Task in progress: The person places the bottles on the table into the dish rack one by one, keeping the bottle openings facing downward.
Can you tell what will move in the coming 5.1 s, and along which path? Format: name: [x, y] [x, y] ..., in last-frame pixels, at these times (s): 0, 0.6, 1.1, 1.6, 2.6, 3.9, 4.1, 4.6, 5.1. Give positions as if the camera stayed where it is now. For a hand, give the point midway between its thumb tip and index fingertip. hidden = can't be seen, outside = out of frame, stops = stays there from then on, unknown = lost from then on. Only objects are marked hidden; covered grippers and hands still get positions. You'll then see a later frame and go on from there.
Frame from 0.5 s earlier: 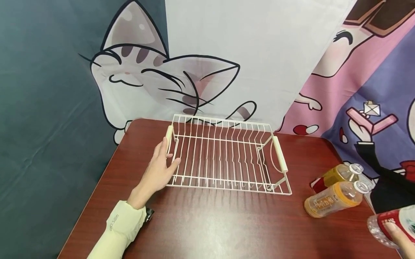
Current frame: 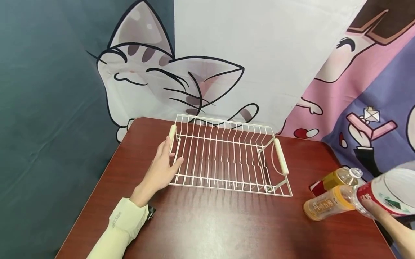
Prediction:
clear water bottle with red label: hidden [338, 145] [300, 122] [269, 114] [235, 129] [206, 122] [203, 121] [196, 119] [193, 121]

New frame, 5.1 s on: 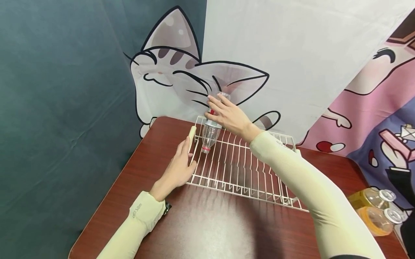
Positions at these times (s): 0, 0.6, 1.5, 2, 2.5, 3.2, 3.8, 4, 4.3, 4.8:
right hand: [213, 116] [210, 119] [207, 121] [207, 121] [206, 120] [209, 120] [215, 119] [218, 121] [224, 122] [233, 118]

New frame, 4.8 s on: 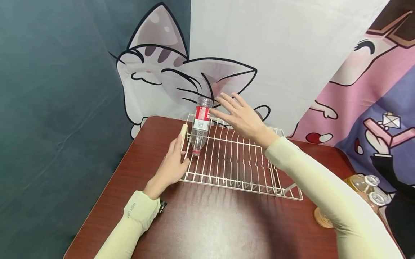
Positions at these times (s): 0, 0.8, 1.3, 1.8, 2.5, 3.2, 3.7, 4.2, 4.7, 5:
right hand: [223, 114] [247, 127] [270, 134] [286, 143] [314, 168] [332, 196] [339, 219] [347, 225] [349, 220] [350, 217]

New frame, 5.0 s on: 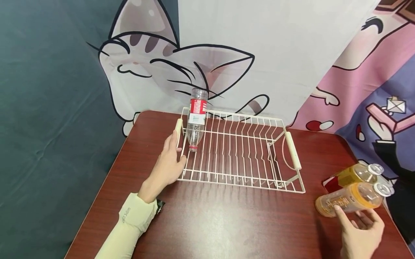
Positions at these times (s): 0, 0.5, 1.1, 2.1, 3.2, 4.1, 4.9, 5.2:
bottle with orange label: [350, 199] [349, 199] [350, 199] [353, 201] [362, 186] [357, 171] [340, 157] [331, 151]
right hand: [353, 209] [352, 204] [346, 203] [348, 205] [363, 191] [359, 173] [343, 157] [335, 152]

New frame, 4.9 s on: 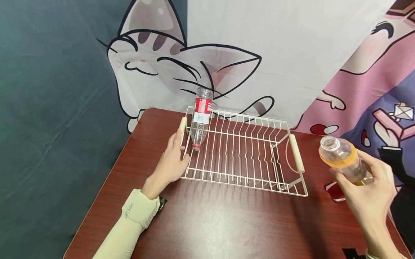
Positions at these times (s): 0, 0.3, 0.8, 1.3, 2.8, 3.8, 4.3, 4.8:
bottle with orange label: [346, 161] [336, 155] [319, 146] [307, 141] [281, 127] [267, 116] [259, 110] [252, 109]
right hand: [347, 162] [340, 156] [324, 146] [312, 142] [287, 124] [273, 112] [264, 104] [254, 103]

